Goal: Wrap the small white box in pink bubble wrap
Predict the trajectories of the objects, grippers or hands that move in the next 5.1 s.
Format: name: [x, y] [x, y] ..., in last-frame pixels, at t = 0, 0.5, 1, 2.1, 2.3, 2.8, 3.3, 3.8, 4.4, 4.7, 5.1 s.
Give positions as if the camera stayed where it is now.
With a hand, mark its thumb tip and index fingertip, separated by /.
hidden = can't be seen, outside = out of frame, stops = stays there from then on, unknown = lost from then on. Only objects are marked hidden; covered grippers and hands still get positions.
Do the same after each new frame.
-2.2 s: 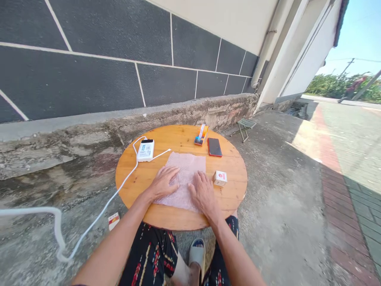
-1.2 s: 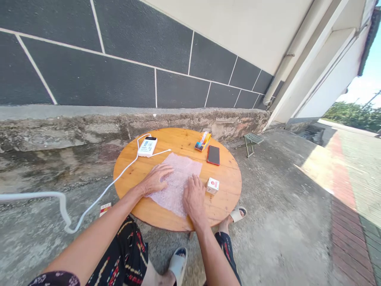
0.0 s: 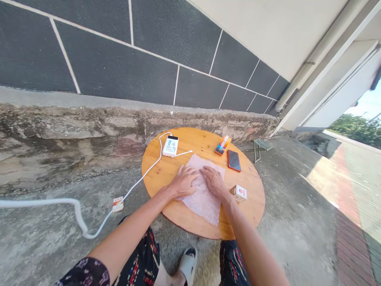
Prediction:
left hand: [193, 187]/[201, 177] [184, 210]/[192, 201] [195, 184]/[205, 174] [195, 188]/[203, 175] [197, 191]/[203, 176] [197, 192]/[203, 177] [197, 192]/[202, 179] [197, 193]/[199, 187] [196, 190]/[196, 185] stops
right hand: [206, 175]/[200, 170] [206, 176]/[200, 170] [206, 175]/[200, 169] [226, 213]/[220, 210] [206, 200]/[204, 189] [218, 217]/[217, 204] [225, 216]/[221, 209] [222, 216]/[220, 210] [205, 181]/[205, 175] [209, 183]/[211, 177] [211, 182]/[212, 177]

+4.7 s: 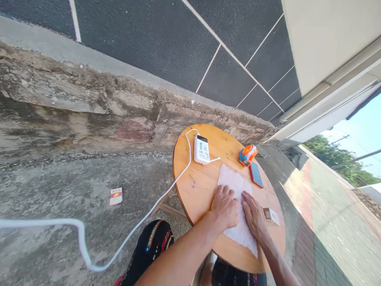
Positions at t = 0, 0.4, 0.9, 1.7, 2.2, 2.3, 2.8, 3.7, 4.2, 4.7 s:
small white box with red logo: [271, 217] [271, 217] [271, 217] [274, 220] [271, 217] [262, 210] [242, 204] [246, 207] stops
pink bubble wrap sheet: [239, 207] [239, 207] [239, 207] [239, 207] [239, 207] [239, 207] [239, 207] [239, 207] [239, 207] [238, 197]
left hand: [239, 214]/[235, 207] [240, 214]/[237, 206] [239, 217]/[240, 207] [238, 222]/[244, 215] [233, 228]/[240, 221] [234, 228]/[241, 220] [235, 230]/[242, 221] [234, 240]/[243, 231] [247, 233]/[249, 239] [249, 200]/[249, 203]
right hand: [244, 204]/[242, 195] [247, 204]/[244, 196] [250, 206]/[246, 198] [282, 232]/[284, 216] [273, 224]/[273, 212] [266, 220]/[267, 207] [244, 215]/[249, 198] [261, 217]/[262, 202] [276, 217]/[273, 205] [292, 218]/[284, 208]

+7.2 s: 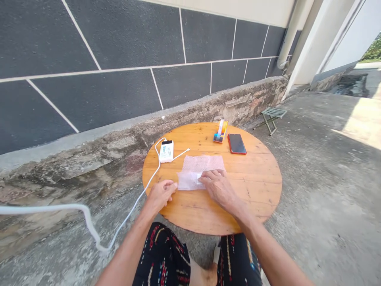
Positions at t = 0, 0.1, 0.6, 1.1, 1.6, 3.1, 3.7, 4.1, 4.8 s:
pink bubble wrap sheet: [201, 172] [201, 172] [202, 171] [204, 170] [206, 170] [210, 173] [208, 173] [207, 172] [204, 171]
left hand: [177, 183]/[176, 186] [181, 182]/[178, 186] [192, 179]/[189, 184] [196, 176]/[195, 181] [197, 179]/[196, 180] [199, 182]/[202, 185] [198, 182]/[202, 186] stops
right hand: [206, 182]/[200, 182] [206, 182]/[199, 182] [206, 182]/[201, 183] [205, 182]/[200, 183] [204, 183]/[201, 183] [229, 180]/[231, 182] [214, 179]/[217, 181] [213, 177]/[211, 171] [207, 175]/[205, 163]

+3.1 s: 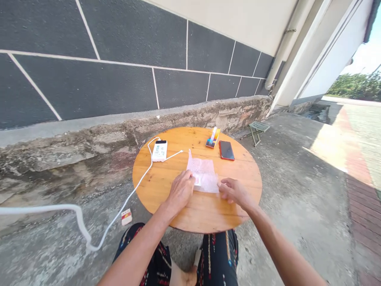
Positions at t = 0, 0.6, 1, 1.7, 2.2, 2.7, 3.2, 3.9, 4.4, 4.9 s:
pink bubble wrap sheet: [202, 175] [199, 175] [198, 173] [195, 172] [193, 172] [194, 172] [196, 171] [199, 173] stops
left hand: [191, 182]/[194, 185] [191, 182]/[194, 186] [190, 182]/[195, 186] [191, 183]/[196, 187] [191, 183]/[198, 185] [190, 183]/[198, 186] [199, 179]/[195, 184] [193, 182]/[195, 186] stops
right hand: [219, 181]/[220, 184] [205, 180]/[208, 183] [204, 178]/[203, 173] [199, 176]/[198, 164] [197, 173]/[198, 164] [201, 181]/[197, 166] [203, 183]/[198, 166] [208, 175]/[204, 165] [212, 169]/[208, 170] [204, 165]/[200, 168]

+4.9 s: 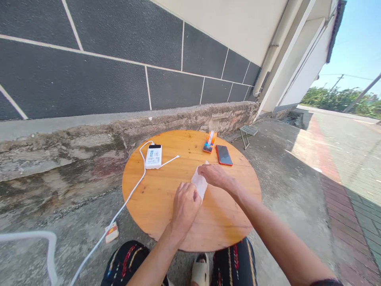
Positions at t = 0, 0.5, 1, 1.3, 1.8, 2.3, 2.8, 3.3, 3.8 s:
left hand: [193, 194]/[198, 195] [195, 194]/[201, 196] [195, 193]/[202, 193] [198, 197]/[203, 196] [197, 196]/[202, 192] [186, 192]/[192, 185] [191, 186]/[196, 181] [189, 191]/[202, 189] [189, 191]/[201, 188]
right hand: [204, 173]/[200, 176] [213, 169]/[206, 166] [213, 183]/[203, 178] [207, 190]/[198, 188] [204, 204]/[197, 195] [203, 201]/[196, 200] stops

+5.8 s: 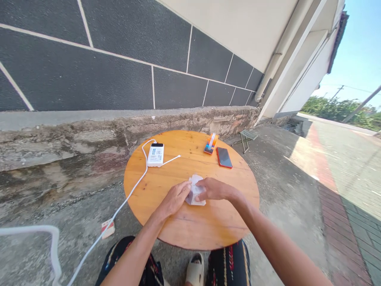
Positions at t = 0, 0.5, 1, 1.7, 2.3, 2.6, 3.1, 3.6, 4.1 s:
left hand: [191, 185]/[196, 183] [193, 186]/[196, 189] [192, 207]/[199, 190] [190, 209]/[197, 197] [190, 209]/[198, 197] [190, 209]/[198, 195] [197, 202]/[198, 191] [197, 192]/[199, 191] [194, 185]/[196, 186]
right hand: [197, 200]/[200, 195] [196, 191]/[197, 188] [196, 207]/[196, 193] [199, 185]/[191, 185] [198, 184]/[195, 187] [195, 185]/[195, 193] [199, 185]/[194, 176] [200, 194]/[198, 186] [200, 186]/[197, 184]

